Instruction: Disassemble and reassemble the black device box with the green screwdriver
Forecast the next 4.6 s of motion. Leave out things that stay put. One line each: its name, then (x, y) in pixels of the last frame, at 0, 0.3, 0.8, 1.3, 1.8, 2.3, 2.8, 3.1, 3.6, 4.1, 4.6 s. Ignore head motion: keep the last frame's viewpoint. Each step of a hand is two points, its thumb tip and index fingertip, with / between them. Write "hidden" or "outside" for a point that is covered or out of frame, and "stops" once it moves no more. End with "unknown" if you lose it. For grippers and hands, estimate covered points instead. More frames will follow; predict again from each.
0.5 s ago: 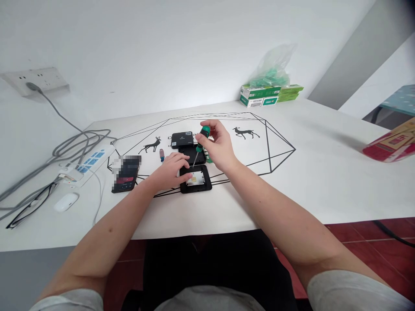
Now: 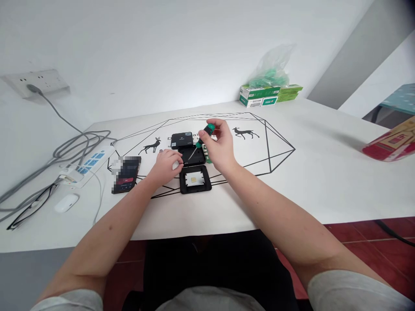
green and black screwdriver: (202, 139) (207, 138) (232, 145) (232, 152) stops
silver metal plate with yellow pad: (195, 179) (195, 179) (195, 179) (195, 179) (193, 175) (214, 171) stops
green circuit board: (207, 156) (207, 156) (207, 156) (207, 156) (207, 156) (207, 156) (212, 154) (212, 153) (210, 144) (187, 151) (185, 155)
left hand: (180, 164)/(181, 165) (168, 158)/(172, 158) (177, 160)/(177, 160) (186, 170)/(186, 163) (185, 168)/(188, 167) (183, 169)/(188, 167) (185, 171)/(187, 171) (184, 168)/(185, 160) (184, 167)/(183, 157) (184, 168)/(182, 155) (183, 167)/(182, 151)
right hand: (199, 130)/(207, 123) (206, 128)/(212, 120) (227, 138)/(226, 131) (203, 158)/(205, 157) (196, 183)/(190, 176) (221, 179)/(216, 172) (221, 165)/(218, 164) (220, 162)/(217, 163) (214, 142)/(211, 142) (194, 150)/(190, 153) (189, 157)/(186, 160)

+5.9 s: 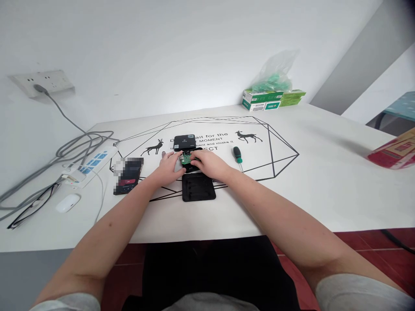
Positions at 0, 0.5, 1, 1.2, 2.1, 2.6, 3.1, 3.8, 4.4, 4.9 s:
left hand: (185, 169)/(184, 152) (184, 169)/(183, 153) (184, 169)/(183, 153) (184, 169)/(183, 153) (185, 166)/(184, 154) (185, 166)/(184, 154) (184, 165)/(185, 157) (185, 167)/(186, 162) (186, 169)/(186, 163) (190, 189)/(193, 169)
right hand: (192, 161)/(190, 162) (191, 162)/(199, 156) (192, 163)/(201, 158) (193, 163)/(202, 157) (194, 166)/(202, 158) (199, 164)/(202, 163) (201, 163)/(202, 161) (204, 164)/(204, 168) (209, 168)/(208, 163) (221, 185)/(221, 175)

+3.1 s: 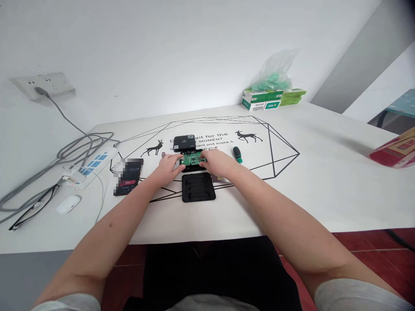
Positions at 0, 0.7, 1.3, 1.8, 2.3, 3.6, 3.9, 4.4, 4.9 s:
green and black screwdriver: (238, 156) (238, 156) (238, 156) (238, 156) (238, 156) (238, 156) (238, 156) (238, 160) (216, 144)
silver metal plate with yellow pad: (219, 179) (219, 179) (219, 179) (220, 176) (215, 163) (197, 183) stops
left hand: (184, 165)/(184, 157) (184, 168)/(186, 162) (186, 170)/(186, 163) (190, 189)/(193, 169) (190, 187)/(192, 168) (189, 186)/(193, 169) (189, 186)/(193, 168) (188, 185)/(192, 168) (186, 172)/(186, 162)
right hand: (201, 163)/(202, 162) (204, 164)/(204, 169) (209, 169)/(208, 163) (221, 186)/(221, 175) (219, 172)/(213, 161) (200, 194)/(200, 184) (198, 183)/(199, 177) (228, 157)/(231, 149) (214, 142)/(216, 133)

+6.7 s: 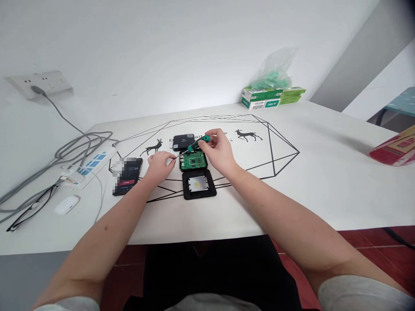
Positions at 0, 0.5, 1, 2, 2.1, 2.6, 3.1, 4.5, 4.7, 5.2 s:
green and black screwdriver: (196, 145) (196, 145) (197, 144) (193, 144) (193, 144) (187, 154) (189, 154) (195, 150) (197, 151) (194, 152)
left hand: (174, 160)/(176, 160) (173, 160)/(178, 160) (174, 161)/(179, 162) (177, 164)/(180, 166) (181, 167)/(183, 169) (188, 177)/(190, 182) (187, 178)/(189, 182) (171, 163)/(173, 160) stops
right hand: (200, 142)/(205, 136) (200, 141)/(207, 136) (200, 140)/(207, 135) (197, 146)/(194, 136) (197, 145)/(191, 133) (192, 154)/(178, 140) (189, 155)/(181, 142) (191, 150)/(195, 141) (190, 151)/(198, 144) (190, 152)/(184, 140)

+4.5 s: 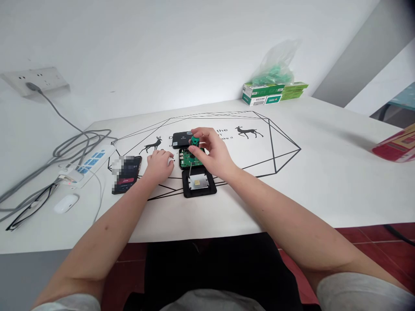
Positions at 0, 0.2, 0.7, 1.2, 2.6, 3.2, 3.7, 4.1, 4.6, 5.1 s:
right hand: (191, 148)/(194, 138) (190, 148)/(197, 141) (189, 150)/(183, 137) (198, 144)/(184, 135) (197, 144)/(187, 140) (189, 150)/(194, 143) (191, 148)/(186, 141) (192, 146)/(185, 141) (187, 154)/(191, 147) (188, 152)/(187, 143)

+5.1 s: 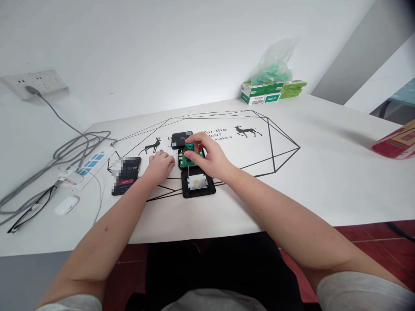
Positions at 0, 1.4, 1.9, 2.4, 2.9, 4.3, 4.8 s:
green and black screwdriver: (189, 152) (196, 137) (196, 138) (192, 148) (183, 164) (186, 164) (186, 163)
left hand: (173, 163)/(173, 166) (181, 165)/(182, 168) (181, 165)/(183, 169) (185, 176)/(187, 179) (187, 189)/(189, 190) (166, 160)/(170, 159) (168, 161)/(172, 162)
right hand: (186, 152)/(185, 144) (193, 144)/(201, 119) (192, 146)/(200, 120) (193, 158)/(188, 132) (189, 172)/(173, 155) (187, 160)/(180, 154) (190, 154)/(182, 152)

